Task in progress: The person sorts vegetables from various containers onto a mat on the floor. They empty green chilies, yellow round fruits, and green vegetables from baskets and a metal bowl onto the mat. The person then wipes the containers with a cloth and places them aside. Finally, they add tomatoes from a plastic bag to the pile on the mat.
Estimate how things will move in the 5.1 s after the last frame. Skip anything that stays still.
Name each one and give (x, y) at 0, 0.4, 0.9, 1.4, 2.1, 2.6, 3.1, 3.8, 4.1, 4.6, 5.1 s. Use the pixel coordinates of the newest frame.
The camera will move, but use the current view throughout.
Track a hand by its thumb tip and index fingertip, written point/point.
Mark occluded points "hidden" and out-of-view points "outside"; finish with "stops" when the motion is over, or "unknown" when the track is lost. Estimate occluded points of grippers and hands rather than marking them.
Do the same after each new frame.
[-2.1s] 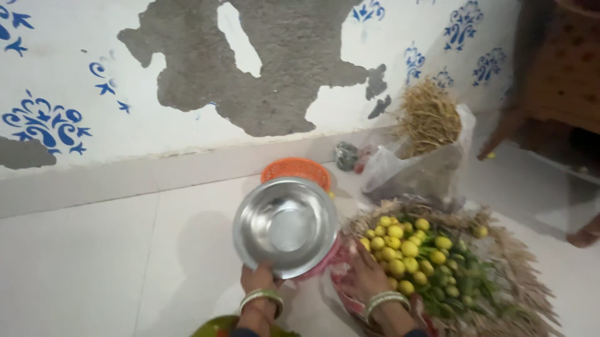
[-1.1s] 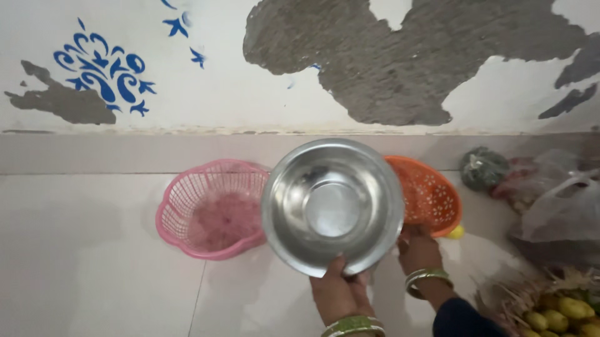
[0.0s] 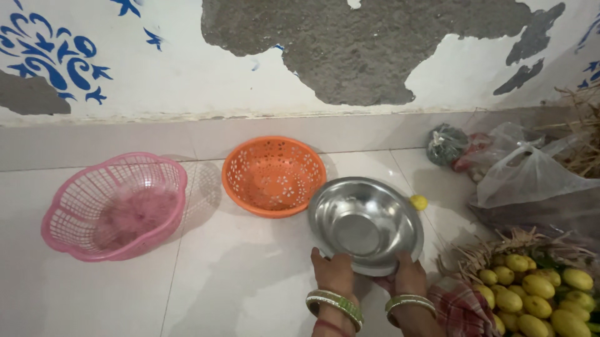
small steel bowl: (365, 226) (376, 224) (395, 237) stops
left hand: (344, 258)/(318, 249) (352, 255)/(338, 236) (381, 252)/(376, 226) outside/(535, 307) unknown
right hand: (400, 251)/(394, 249) (400, 254)/(397, 256) (417, 262)/(446, 252) outside unknown

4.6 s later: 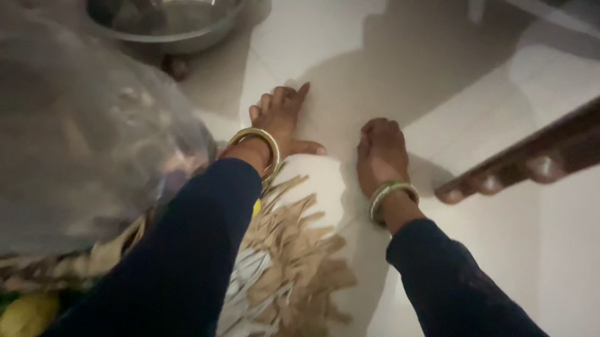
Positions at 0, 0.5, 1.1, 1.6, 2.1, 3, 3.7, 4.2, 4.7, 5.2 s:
yellow lemon: outside outside outside outside (321, 53) (321, 220) (373, 335) outside outside outside
left hand: (320, 159)/(303, 87) (327, 137)/(298, 61) (336, 124)/(319, 64) (338, 112)/(317, 55) (325, 109)/(305, 55) (309, 200)/(313, 171) outside/(335, 321) outside outside outside
right hand: (365, 138)/(368, 127) (327, 85)/(380, 35) (320, 76)/(342, 34) (327, 69)/(348, 43) (323, 63)/(333, 57) (321, 223)/(338, 193) (372, 306)/(398, 280) outside outside outside

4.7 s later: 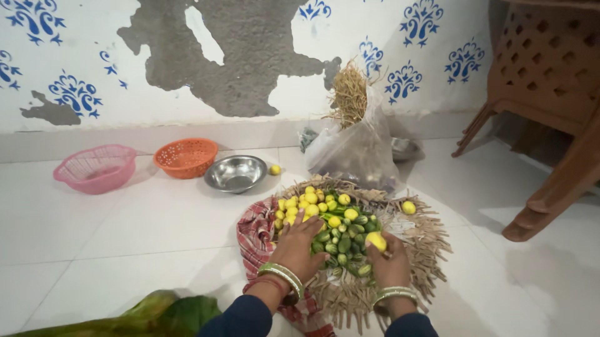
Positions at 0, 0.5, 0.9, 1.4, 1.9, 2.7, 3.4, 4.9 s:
orange perforated basket: (186, 157) (186, 157) (186, 157) (186, 157) (186, 157) (186, 157) (186, 157) (198, 152)
yellow lemon: (376, 242) (359, 231) (342, 207) (342, 207) (342, 207) (342, 207) hidden hidden
red checked cloth: (257, 239) (257, 239) (259, 235) (297, 216) (206, 206) (249, 217) (185, 183) (174, 170)
left hand: (324, 257)/(320, 223) (316, 250)/(306, 219) (269, 252)/(239, 242) (274, 192)/(277, 189) (167, 168)/(172, 165) (218, 184)/(224, 183) (137, 163)/(148, 159) (133, 161)/(127, 165)
right hand: (370, 243)/(383, 233) (353, 241)/(366, 227) (347, 240)/(353, 216) (299, 242)/(322, 204) (246, 258)/(258, 228) (283, 206)/(287, 205) (173, 188)/(190, 163) (163, 194)/(152, 177)

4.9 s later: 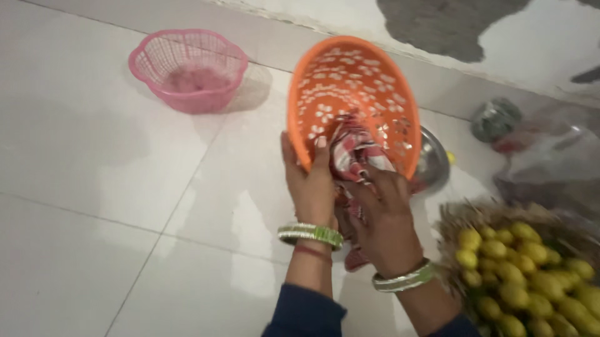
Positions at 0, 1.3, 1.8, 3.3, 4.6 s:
orange perforated basket: (352, 110) (486, 245) (504, 281) (442, 269) (464, 209)
red checked cloth: (356, 159) outside outside (578, 291) outside
left hand: (323, 139)/(290, 128) (594, 310)/(557, 266) outside (518, 271)/(517, 265) (520, 291)/(493, 311)
right hand: (354, 215)/(349, 181) outside/(506, 327) outside outside/(555, 294) outside

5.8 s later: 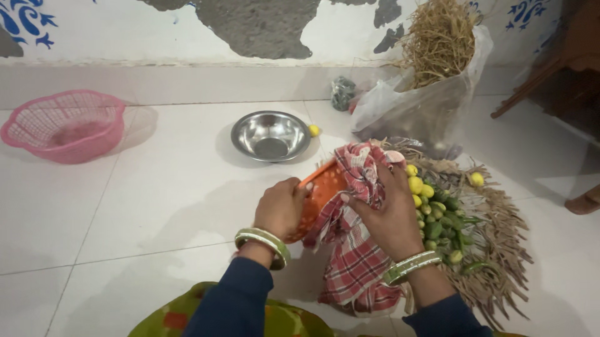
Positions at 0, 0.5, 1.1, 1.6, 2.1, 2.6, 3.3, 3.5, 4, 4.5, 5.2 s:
orange perforated basket: (319, 197) (308, 136) (311, 151) (314, 165) (314, 156) (317, 146) (313, 138) (326, 125) (319, 133) (312, 140) (321, 159)
red checked cloth: (358, 220) (328, 170) (331, 163) (344, 158) (336, 192) (333, 182) (322, 167) (321, 202) (328, 200) (320, 175) (331, 214)
left hand: (310, 184)/(303, 192) (283, 153)/(303, 193) (295, 169)/(309, 191) (313, 175)/(319, 197) (302, 175)/(318, 201) (293, 169)/(313, 190) (283, 165)/(313, 178) (294, 165)/(315, 189) (309, 157)/(337, 164) (279, 152)/(315, 173) (295, 168)/(315, 200)
right hand: (343, 197)/(371, 157) (310, 217)/(320, 184) (317, 191)/(328, 170) (335, 171)/(359, 143) (331, 164)/(344, 144) (308, 185)/(308, 153) (294, 182)/(291, 150) (310, 146)/(318, 127) (314, 184)/(319, 158) (291, 191)/(292, 163) (344, 137)/(358, 132)

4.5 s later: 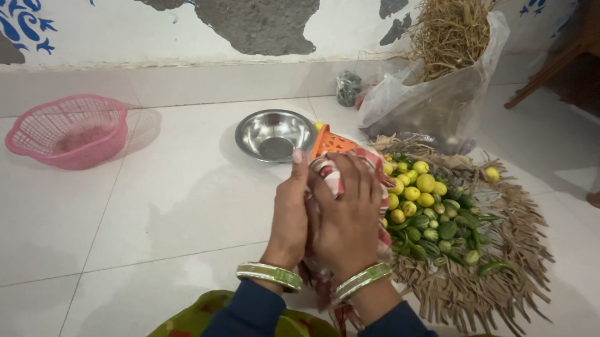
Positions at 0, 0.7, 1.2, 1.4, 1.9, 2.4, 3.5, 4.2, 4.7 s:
orange perforated basket: (329, 145) (339, 165) (343, 155) (339, 162) (340, 185) (308, 162) (312, 174) (313, 184) (370, 167)
red checked cloth: (337, 183) (346, 222) (349, 190) (344, 220) (390, 215) (316, 217) (341, 232) (414, 219) (360, 255)
left hand: (295, 158)/(331, 179) (311, 175)/(332, 209) (304, 159)/(326, 200) (332, 173)/(336, 207) (298, 164)/(324, 170) (276, 170)/(297, 177) (269, 181)/(286, 176) (328, 228)/(346, 223) (343, 212)/(341, 164)
right hand: (307, 200)/(308, 169) (362, 141)/(376, 135) (323, 223)/(318, 185) (353, 157)/(353, 140) (426, 141)/(405, 142) (325, 202)/(334, 172) (358, 227)/(382, 193) (455, 176)/(475, 162) (362, 245)/(370, 204)

